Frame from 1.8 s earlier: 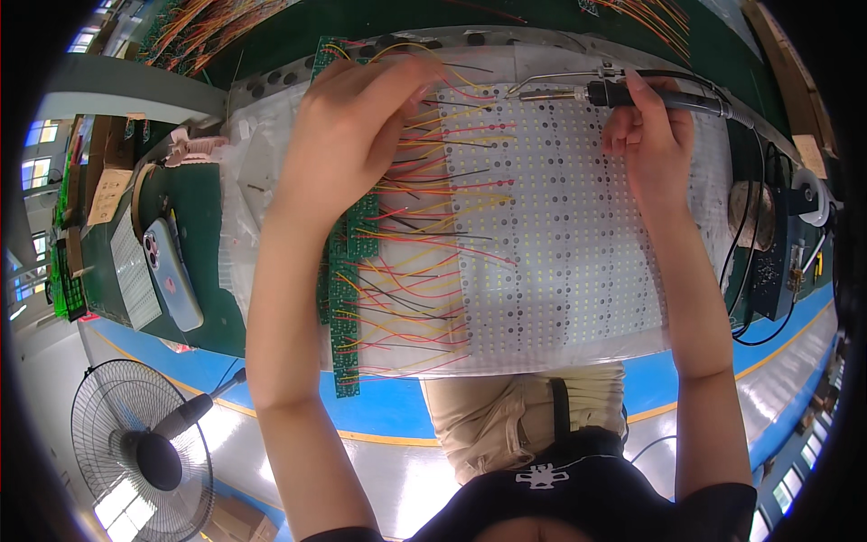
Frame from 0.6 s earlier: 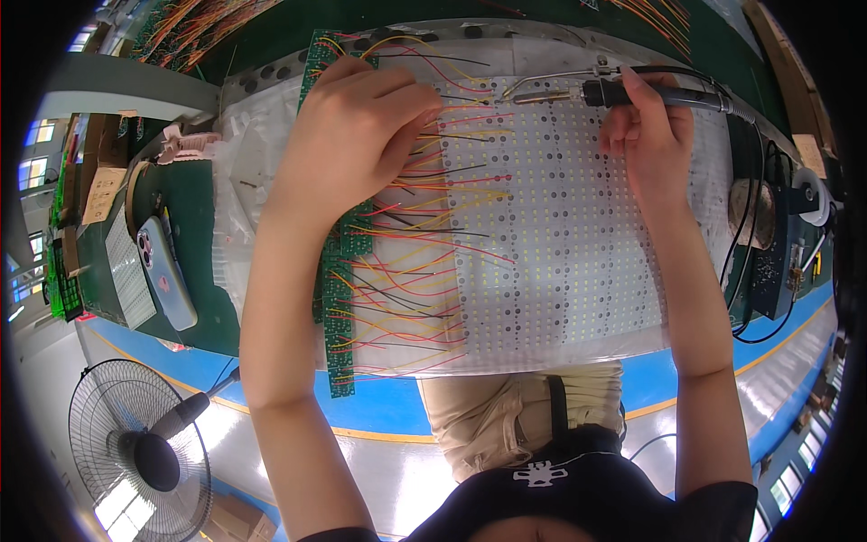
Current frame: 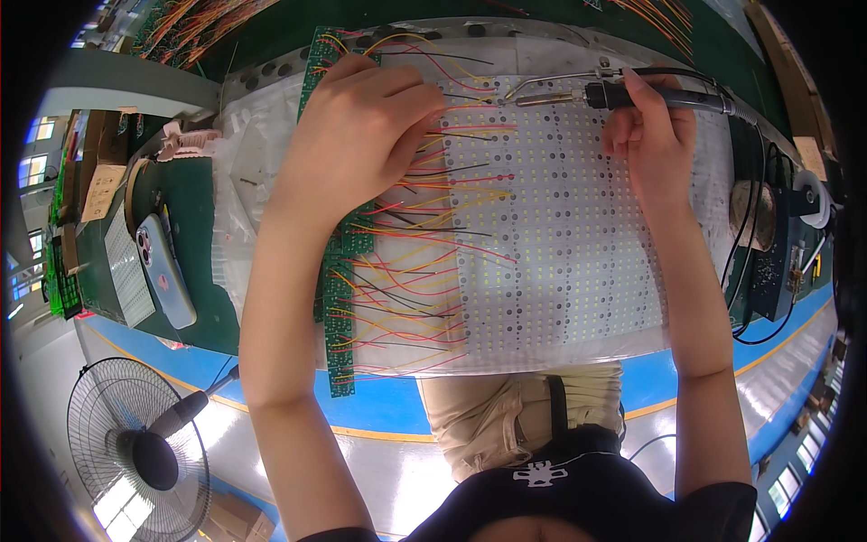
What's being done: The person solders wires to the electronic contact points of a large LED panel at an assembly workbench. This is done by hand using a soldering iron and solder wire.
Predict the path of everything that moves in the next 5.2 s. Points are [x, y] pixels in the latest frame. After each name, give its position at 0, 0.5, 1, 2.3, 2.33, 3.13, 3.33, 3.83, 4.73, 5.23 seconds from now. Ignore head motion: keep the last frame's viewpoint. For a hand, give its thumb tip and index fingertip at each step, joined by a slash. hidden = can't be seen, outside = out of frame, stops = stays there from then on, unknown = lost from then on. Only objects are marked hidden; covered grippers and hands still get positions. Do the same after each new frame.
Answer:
left hand: [424, 112]/[436, 106] [422, 115]/[435, 104] [422, 115]/[435, 105] [416, 124]/[432, 109] [416, 124]/[432, 109] [414, 125]/[431, 110] [422, 117]/[434, 106] [420, 134]/[428, 114] [437, 135]/[458, 123] [442, 132]/[445, 121]

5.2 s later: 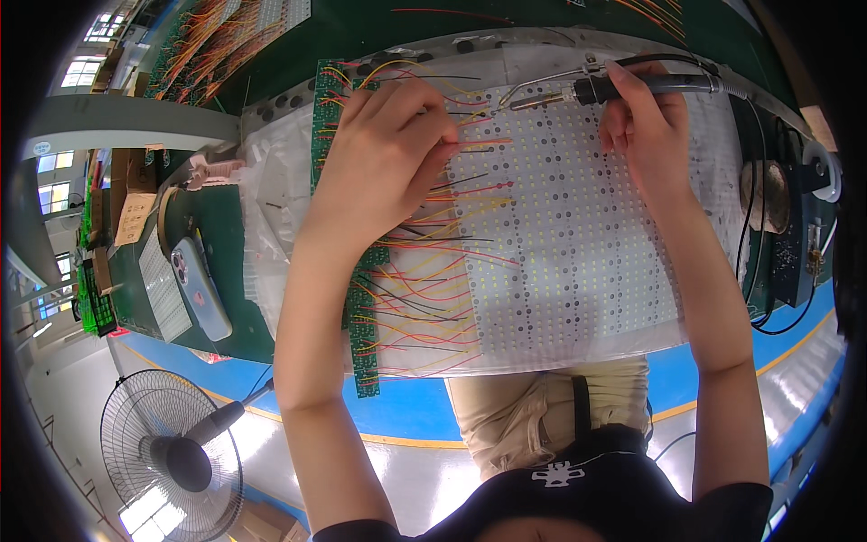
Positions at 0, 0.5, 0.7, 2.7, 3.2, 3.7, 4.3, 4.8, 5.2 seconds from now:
yellow lead wire: [480, 146] [478, 144] [478, 147] [474, 145] [471, 144] [467, 135] [468, 125] stops
left hand: [444, 148]/[444, 138] [440, 153]/[442, 141] [440, 154]/[441, 142] [431, 158]/[428, 147] [430, 157]/[426, 149] [425, 156]/[425, 143] [429, 152]/[426, 143] stops

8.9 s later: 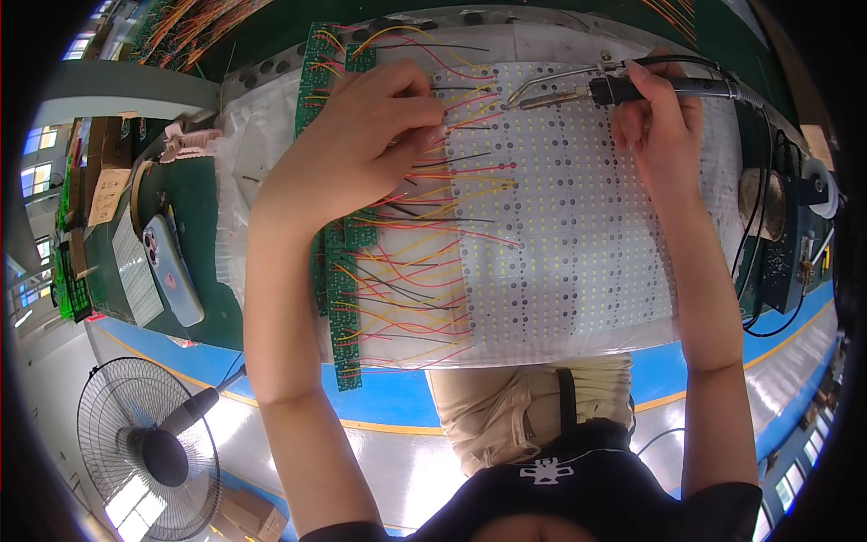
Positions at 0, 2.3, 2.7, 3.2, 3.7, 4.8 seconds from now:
soldering iron with solder feed tube: [622, 89] [621, 91] [622, 91] [621, 91] [621, 92] [643, 68]
left hand: [428, 133]/[418, 127] [419, 140]/[422, 130] [420, 139]/[421, 129] [422, 138]/[423, 127] [422, 139]/[421, 128] [381, 78]/[388, 68]
right hand: [635, 69]/[632, 82] [633, 68]/[632, 82] [633, 71]/[631, 82] [633, 70]/[632, 84] [634, 68]/[631, 83] [658, 60]/[658, 66]

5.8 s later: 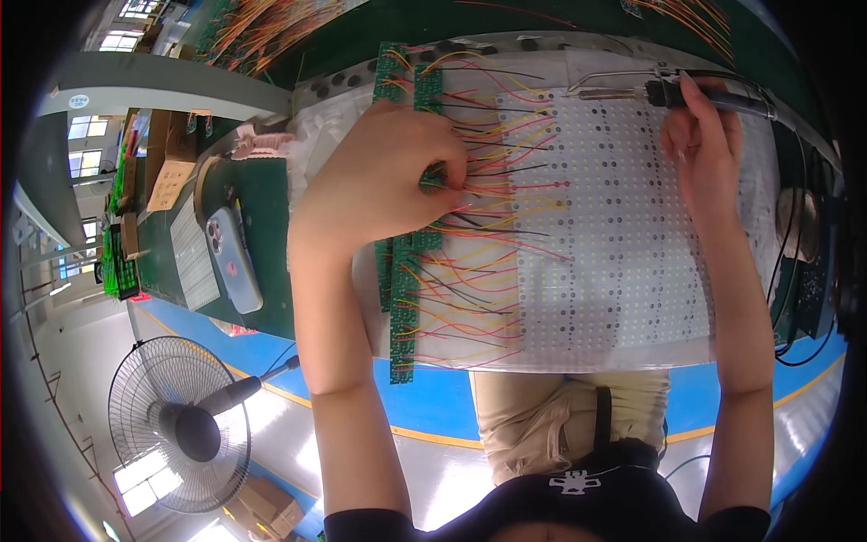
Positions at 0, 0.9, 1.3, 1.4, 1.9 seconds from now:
bunch of red, yellow and black wires: [509, 183] [534, 163] [533, 159] [531, 158] [527, 141]
left hand: [453, 194]/[452, 182] [511, 177]/[507, 170] [502, 163]/[499, 160] [498, 161]/[498, 157] [510, 155]/[499, 150]

